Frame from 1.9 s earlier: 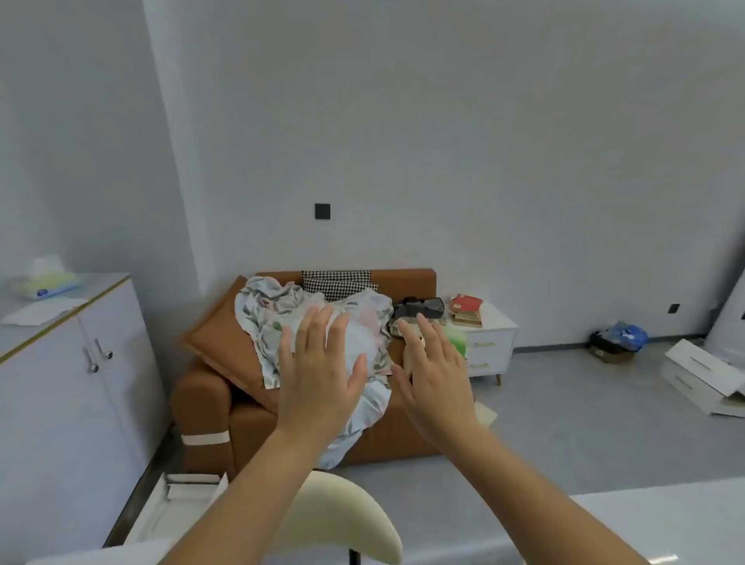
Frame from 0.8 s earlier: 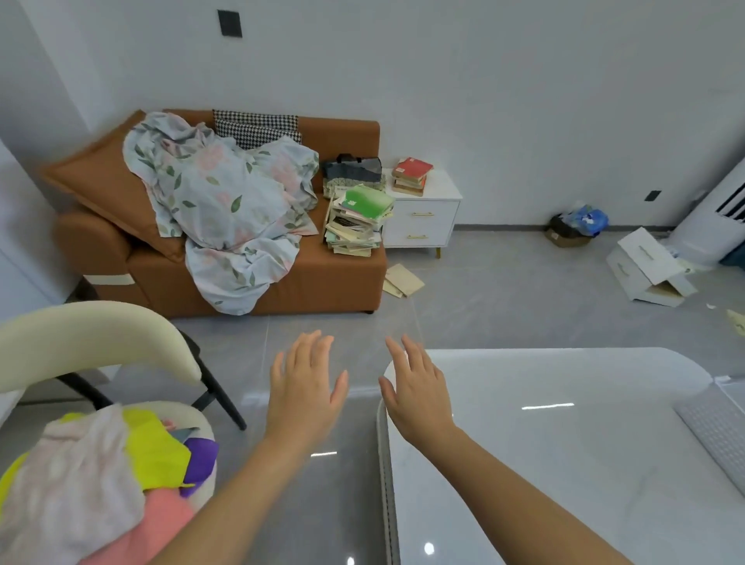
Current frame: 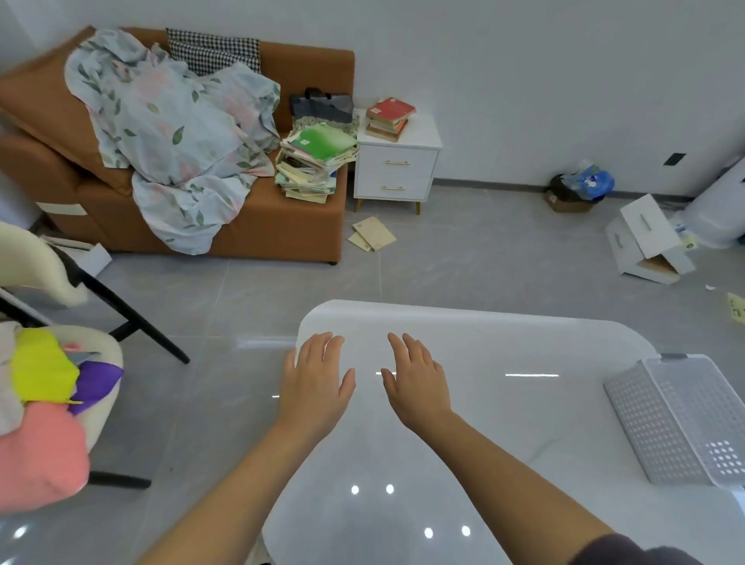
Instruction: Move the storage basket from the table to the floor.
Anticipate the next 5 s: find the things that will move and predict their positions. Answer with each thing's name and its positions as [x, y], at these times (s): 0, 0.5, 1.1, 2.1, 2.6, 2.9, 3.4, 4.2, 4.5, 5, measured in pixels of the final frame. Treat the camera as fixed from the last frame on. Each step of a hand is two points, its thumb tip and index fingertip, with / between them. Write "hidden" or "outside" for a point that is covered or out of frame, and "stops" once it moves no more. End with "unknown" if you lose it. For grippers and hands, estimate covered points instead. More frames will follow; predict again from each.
white plastic storage basket: [683, 419] [683, 419] [683, 419] [683, 419] [640, 429] [628, 433] [617, 440] [470, 440] [381, 430] [225, 419]
left hand: [348, 370]/[339, 344] [463, 382]/[445, 357] [572, 407]/[546, 387] [699, 417]/[669, 409] [667, 437]/[652, 431] [660, 448]/[645, 440] [639, 457]/[630, 449] [443, 478]/[443, 472] [317, 473]/[317, 464] [113, 445]/[116, 439]
right hand: [385, 363]/[393, 329] [497, 387]/[497, 354] [596, 406]/[583, 374] [695, 402]/[678, 381] [710, 400]/[695, 369] [714, 409]/[701, 396] [711, 407]/[715, 408] [545, 408]/[554, 412] [442, 389]/[450, 393] [276, 385]/[279, 388]

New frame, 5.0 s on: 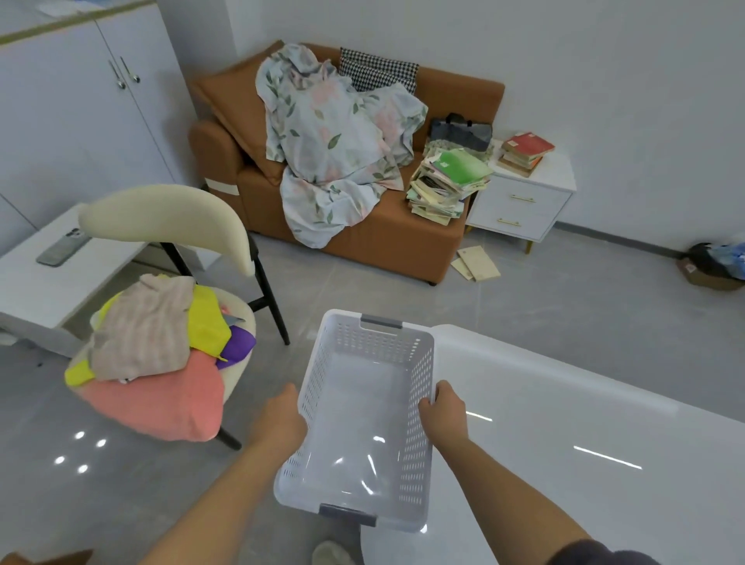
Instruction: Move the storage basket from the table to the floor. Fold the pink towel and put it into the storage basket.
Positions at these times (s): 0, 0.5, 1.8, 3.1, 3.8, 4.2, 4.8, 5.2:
white plastic storage basket: [361, 417] [305, 372] [302, 418] [256, 410] stops
pale pink striped towel: hidden hidden hidden [165, 346] [165, 346] [165, 346] [156, 346] [142, 342]
left hand: [289, 414]/[293, 409] [252, 363]/[254, 359] [276, 418]/[275, 409] [149, 320]/[166, 303] [149, 323]/[164, 308] [142, 329]/[165, 308] [131, 322]/[136, 323] [117, 305]/[119, 307]
right hand: [428, 401]/[433, 405] [353, 376]/[356, 376] [318, 426]/[330, 413] [161, 323]/[177, 310] [152, 330]/[173, 310] [165, 330]/[178, 315] [165, 328]/[163, 321] [158, 314]/[159, 313]

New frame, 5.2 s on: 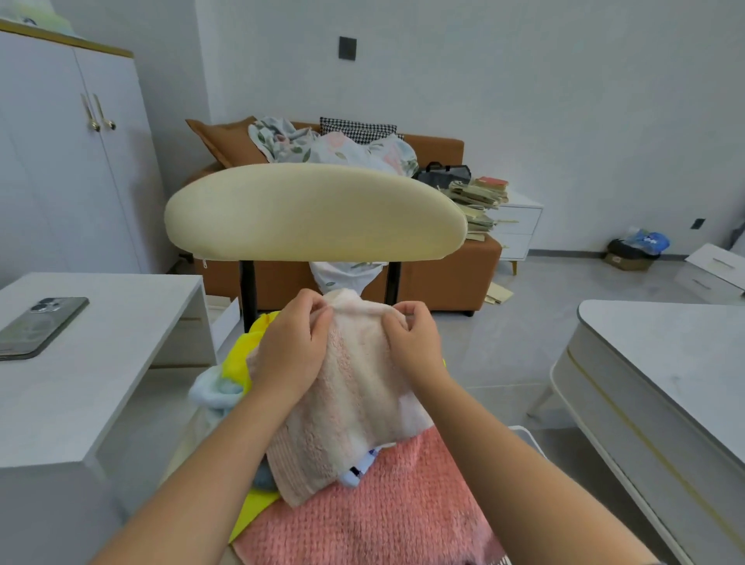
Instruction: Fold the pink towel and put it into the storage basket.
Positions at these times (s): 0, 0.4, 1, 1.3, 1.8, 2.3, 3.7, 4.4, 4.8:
pale pink striped towel: [346, 390] [348, 395] [344, 376] [349, 358] [365, 357] [377, 377] [388, 300] [407, 107] [377, 261]
left hand: [327, 309]/[327, 313] [302, 355]/[286, 346] [338, 398]/[329, 401] [344, 355]/[346, 362] [318, 339]/[329, 337] [398, 292]/[353, 300] [228, 183]/[239, 187] outside outside
right hand: [390, 313]/[389, 312] [411, 340]/[407, 323] [380, 369]/[372, 356] [362, 372]/[367, 370] [392, 338]/[380, 340] [366, 319]/[371, 296] [542, 194]/[524, 207] outside [571, 68]/outside

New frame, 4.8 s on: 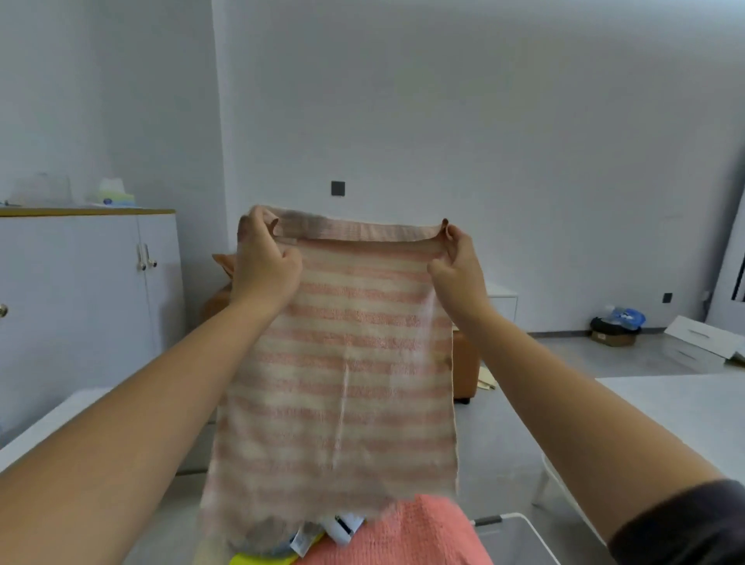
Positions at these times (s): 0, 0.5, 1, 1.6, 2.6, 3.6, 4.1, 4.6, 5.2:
pale pink striped towel: [346, 370] [336, 492] [338, 503] [334, 499] [341, 382] [358, 390] [363, 384] [364, 379] [358, 381]
left hand: [281, 249]/[277, 219] [297, 412]/[278, 381] [271, 449]/[263, 450] [264, 443]/[261, 455] [240, 327]/[246, 325] [261, 329]/[262, 323] [260, 323]/[261, 318] [260, 313]/[258, 307] [249, 305]/[254, 299]
right hand: [437, 264]/[451, 225] [397, 408]/[405, 376] [411, 444]/[413, 443] [411, 446]/[409, 431] [450, 330]/[448, 319] [462, 335]/[460, 326] [471, 316]/[470, 315] [471, 321]/[467, 318] [468, 314]/[465, 315]

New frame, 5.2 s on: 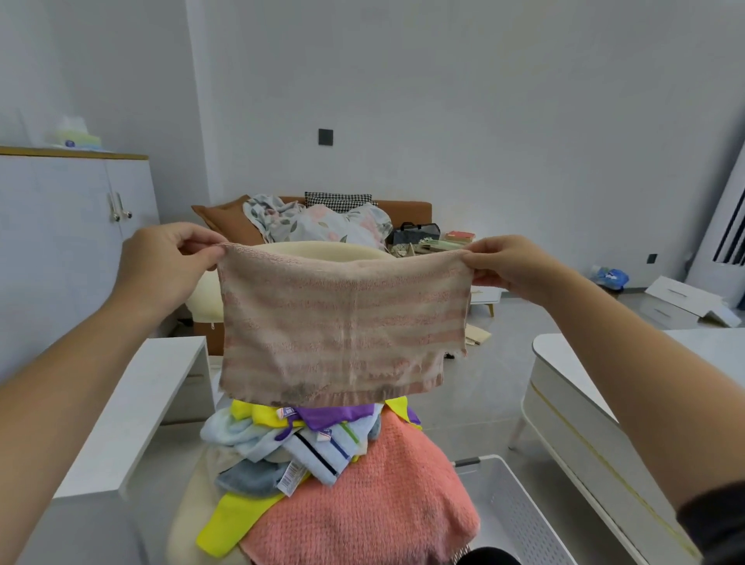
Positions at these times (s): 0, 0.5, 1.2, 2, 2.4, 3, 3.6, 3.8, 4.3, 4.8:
pale pink striped towel: [342, 326] [337, 299] [326, 413] [306, 418] [350, 408] [356, 416] [367, 423] [370, 420] [379, 387] [369, 388]
left hand: [221, 243]/[227, 237] [200, 212]/[207, 219] [242, 340]/[242, 344] [253, 379]/[259, 384] [340, 353]/[354, 357] [335, 347]/[343, 340] [351, 352]/[336, 361] [350, 345]/[342, 351] [365, 331]/[355, 326] [343, 323]/[326, 309]
right hand: [459, 259]/[456, 260] [468, 226]/[460, 237] [402, 341]/[399, 347] [311, 383]/[315, 365] [374, 350]/[343, 358] [379, 379]/[369, 374] [395, 377]/[393, 390] [394, 378]/[392, 389] [416, 347]/[415, 343] [418, 325]/[423, 315]

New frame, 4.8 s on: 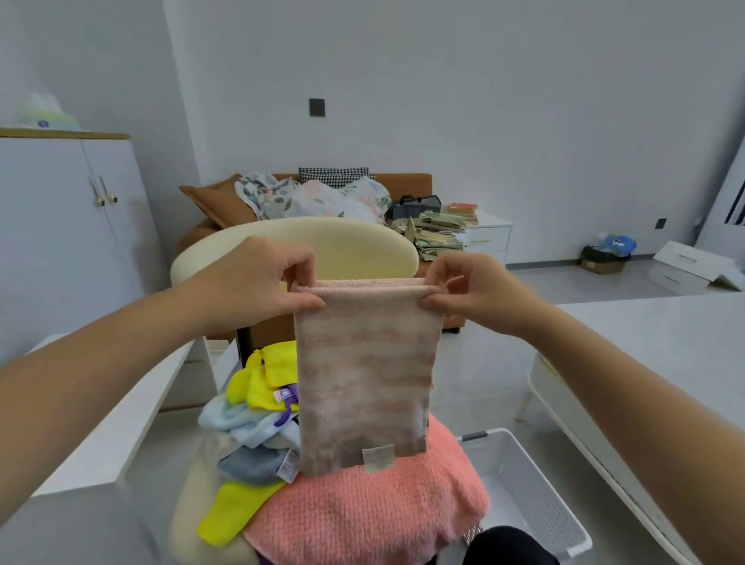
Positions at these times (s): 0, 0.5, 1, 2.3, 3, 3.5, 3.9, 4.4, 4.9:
pale pink striped towel: [365, 373] [335, 360] [315, 390] [324, 380] [331, 393] [339, 414] [341, 391] [343, 403] [348, 386]
left hand: [331, 302]/[312, 288] [290, 260]/[303, 272] [285, 307]/[287, 318] [279, 371]/[292, 351] [297, 371]/[298, 344] [303, 382]/[292, 388] [309, 354]/[307, 361] [347, 339]/[344, 335] [336, 358]/[329, 350]
right hand: [418, 301]/[423, 290] [388, 278]/[369, 277] [360, 332]/[354, 351] [362, 363]/[349, 351] [381, 362]/[365, 357] [370, 386]/[369, 391] [379, 373]/[378, 373] [354, 363]/[347, 361] [370, 363]/[363, 346]

